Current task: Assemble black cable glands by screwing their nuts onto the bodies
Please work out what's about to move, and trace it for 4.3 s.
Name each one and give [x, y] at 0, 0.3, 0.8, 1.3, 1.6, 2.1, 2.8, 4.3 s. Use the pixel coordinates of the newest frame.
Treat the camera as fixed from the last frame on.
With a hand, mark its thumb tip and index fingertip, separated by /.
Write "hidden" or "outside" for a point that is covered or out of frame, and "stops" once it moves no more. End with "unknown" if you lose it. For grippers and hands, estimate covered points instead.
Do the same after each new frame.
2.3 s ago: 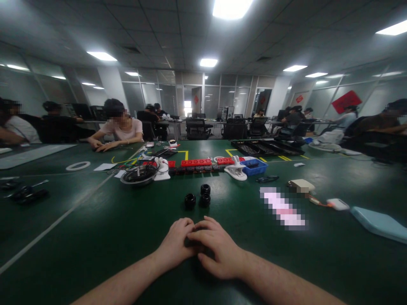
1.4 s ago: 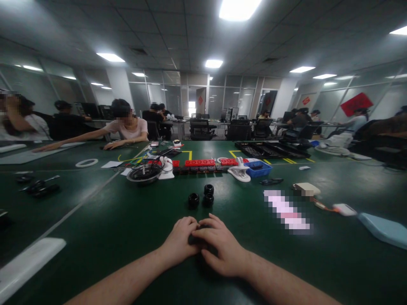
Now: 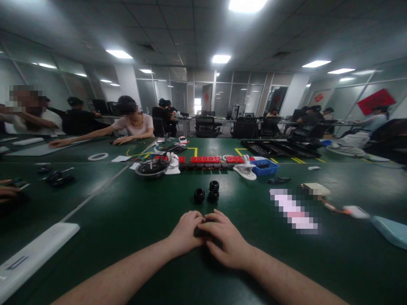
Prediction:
black cable gland nut: [207, 237] [208, 237] [208, 237] [208, 237] [208, 237] [209, 236] [212, 227] [210, 230]
right hand: [213, 245]/[198, 230] [213, 246]/[198, 230] [212, 244]/[198, 230] [213, 245]/[198, 230] [213, 244]/[198, 230] [214, 244]/[200, 231] [207, 235]/[208, 220] [214, 241]/[201, 221]

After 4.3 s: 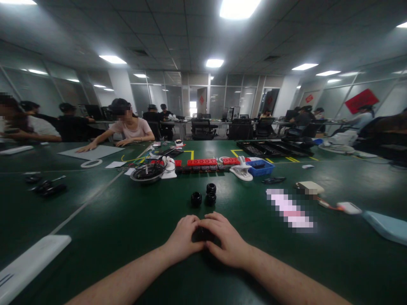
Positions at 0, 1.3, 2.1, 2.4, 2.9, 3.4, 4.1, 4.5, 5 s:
right hand: [211, 246]/[198, 226] [212, 235]/[212, 235] [203, 241]/[205, 223] [206, 239]/[203, 222] [207, 244]/[198, 227] [206, 244]/[196, 229] [212, 232]/[207, 241] [209, 230]/[215, 235] [208, 228]/[207, 222]

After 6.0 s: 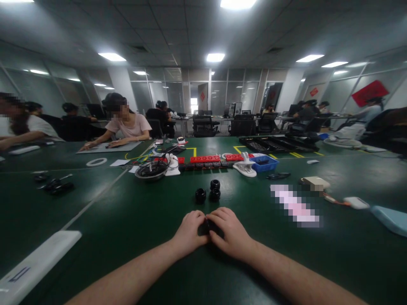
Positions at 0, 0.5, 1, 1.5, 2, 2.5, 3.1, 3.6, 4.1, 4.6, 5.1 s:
black cable gland nut: [211, 226] [210, 236] [213, 237] [212, 223] [212, 222] [214, 224] [214, 226] [212, 230] [212, 223] stops
right hand: [213, 233]/[205, 220] [210, 248]/[198, 229] [214, 247]/[203, 231] [216, 229]/[210, 224] [214, 227]/[211, 214] [209, 234]/[213, 217] [212, 232]/[209, 219] [213, 237]/[203, 222] [215, 235]/[208, 233] [217, 229]/[217, 233] [216, 224]/[219, 222]

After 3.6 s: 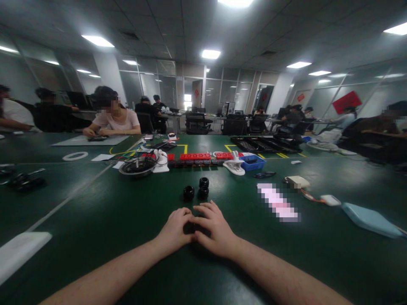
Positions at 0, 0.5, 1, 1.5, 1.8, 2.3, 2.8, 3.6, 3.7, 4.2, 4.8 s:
black cable gland nut: [197, 228] [197, 221] [199, 222] [198, 221] [199, 221] [199, 224] [198, 230] [196, 237] [196, 236] [197, 221] [198, 220]
right hand: [198, 234]/[188, 220] [200, 233]/[193, 231] [202, 227]/[201, 231] [201, 222]/[204, 220] [196, 230]/[198, 217] [194, 232]/[195, 216] [198, 236]/[189, 222] [197, 247]/[187, 236] [198, 247]/[188, 235] [202, 229]/[206, 230] [199, 229]/[198, 211]

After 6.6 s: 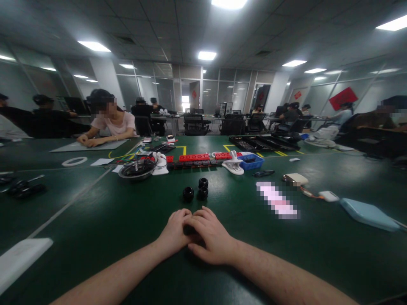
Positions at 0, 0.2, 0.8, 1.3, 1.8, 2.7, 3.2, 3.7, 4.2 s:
black cable gland nut: [195, 236] [195, 237] [196, 234] [197, 221] [198, 222] [197, 230] [195, 237] [196, 237] [195, 220]
right hand: [192, 250]/[183, 225] [193, 252]/[182, 226] [197, 247]/[186, 225] [199, 228]/[195, 213] [194, 231]/[196, 215] [192, 243]/[188, 221] [191, 247]/[182, 228] [195, 250]/[186, 233] [199, 233]/[197, 228]

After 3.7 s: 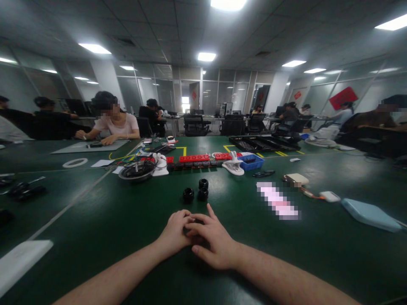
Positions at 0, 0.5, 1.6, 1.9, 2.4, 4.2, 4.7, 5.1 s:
black cable gland body: [186, 230] [187, 225] [193, 231] [196, 229] [197, 229] [137, 205] [92, 203] [92, 204]
black cable gland nut: [196, 239] [196, 221] [202, 216] [218, 198] [226, 204] [222, 225] stops
left hand: [197, 236]/[197, 225] [195, 231]/[192, 224] [200, 241]/[198, 226] [201, 240]/[197, 228] [201, 240]/[197, 227] [143, 206]/[134, 201] [100, 201]/[83, 206] [101, 199]/[89, 203]
right hand: [195, 251]/[186, 235] [200, 235]/[197, 230] [199, 228]/[199, 209] [216, 207]/[217, 192] [225, 212]/[223, 196] [222, 240]/[218, 222] stops

